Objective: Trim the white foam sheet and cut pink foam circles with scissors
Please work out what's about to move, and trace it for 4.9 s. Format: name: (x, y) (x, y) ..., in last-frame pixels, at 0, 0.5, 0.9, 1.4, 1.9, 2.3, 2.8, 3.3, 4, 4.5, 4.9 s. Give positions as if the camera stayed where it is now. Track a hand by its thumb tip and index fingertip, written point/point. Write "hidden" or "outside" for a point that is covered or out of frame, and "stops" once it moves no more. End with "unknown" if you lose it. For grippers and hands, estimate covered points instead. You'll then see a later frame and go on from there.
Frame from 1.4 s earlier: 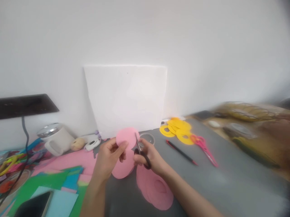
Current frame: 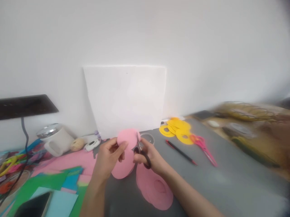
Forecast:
left hand: (127, 142)/(124, 151) (126, 140)/(121, 151) (125, 140)/(121, 150) (131, 141)/(129, 145) (135, 145)/(132, 155) (133, 146)/(130, 156) (132, 147)/(129, 157) (132, 146)/(128, 152) (135, 145)/(127, 158) (133, 145)/(125, 158) (132, 144)/(130, 152)
right hand: (132, 157)/(132, 143) (132, 156)/(133, 144) (132, 154)/(133, 144) (131, 156)/(133, 145) (133, 161)/(133, 143) (131, 164)/(132, 147) (131, 164)/(132, 146) (130, 161)/(132, 145) (130, 164)/(132, 146) (131, 165)/(134, 150) (130, 162)/(133, 152)

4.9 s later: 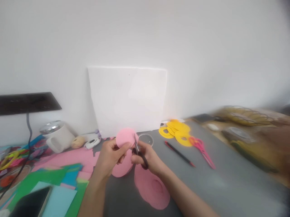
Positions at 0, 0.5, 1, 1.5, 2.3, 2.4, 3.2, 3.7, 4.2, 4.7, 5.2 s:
left hand: (131, 142)/(129, 151) (130, 143)/(125, 153) (130, 143)/(123, 154) (128, 142)/(122, 153) (128, 144)/(122, 153) (128, 143)/(122, 153) (133, 143)/(130, 149) (133, 145)/(128, 156) (132, 146)/(127, 153) (130, 143)/(125, 152) (131, 145)/(125, 153)

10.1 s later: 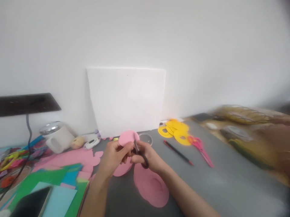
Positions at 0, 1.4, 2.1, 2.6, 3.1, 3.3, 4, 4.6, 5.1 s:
left hand: (133, 142)/(129, 155) (132, 143)/(126, 156) (131, 143)/(125, 156) (130, 143)/(124, 156) (128, 142)/(123, 155) (128, 141)/(123, 155) (132, 140)/(132, 153) (133, 141)/(130, 157) (130, 141)/(127, 155)

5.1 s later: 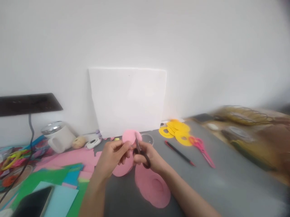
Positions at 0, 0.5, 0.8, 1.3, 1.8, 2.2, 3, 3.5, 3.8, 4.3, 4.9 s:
right hand: (132, 159)/(133, 153) (131, 160)/(133, 153) (131, 160)/(133, 153) (131, 165)/(131, 153) (131, 165)/(132, 154) (131, 164)/(131, 155) (131, 165)/(132, 157) (132, 165)/(133, 154) stops

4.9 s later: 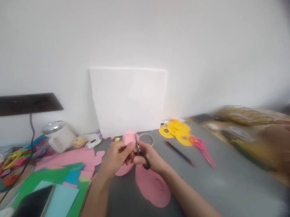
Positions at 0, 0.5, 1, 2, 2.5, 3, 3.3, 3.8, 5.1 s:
black-handled scissors: (140, 153) (140, 153) (139, 154) (139, 155) (139, 154) (139, 155) (138, 156) (139, 155) (151, 140)
pink foam circle: (130, 139) (130, 139) (129, 139) (128, 139) (128, 138) (128, 138) (127, 139) (129, 140) (132, 153)
left hand: (135, 143)/(133, 156) (133, 142)/(130, 157) (130, 142)/(129, 155) (134, 143)/(130, 158) (133, 143)/(127, 158) (130, 142)/(126, 157) (131, 142)/(128, 157) (134, 144)/(130, 159) (136, 159)/(132, 157)
right hand: (134, 163)/(133, 154) (133, 164)/(133, 154) (132, 164)/(130, 155) (133, 166)/(131, 156) (131, 165)/(130, 157) (131, 165)/(132, 157) (131, 166)/(130, 158) (132, 165)/(130, 156) (143, 136)/(146, 142)

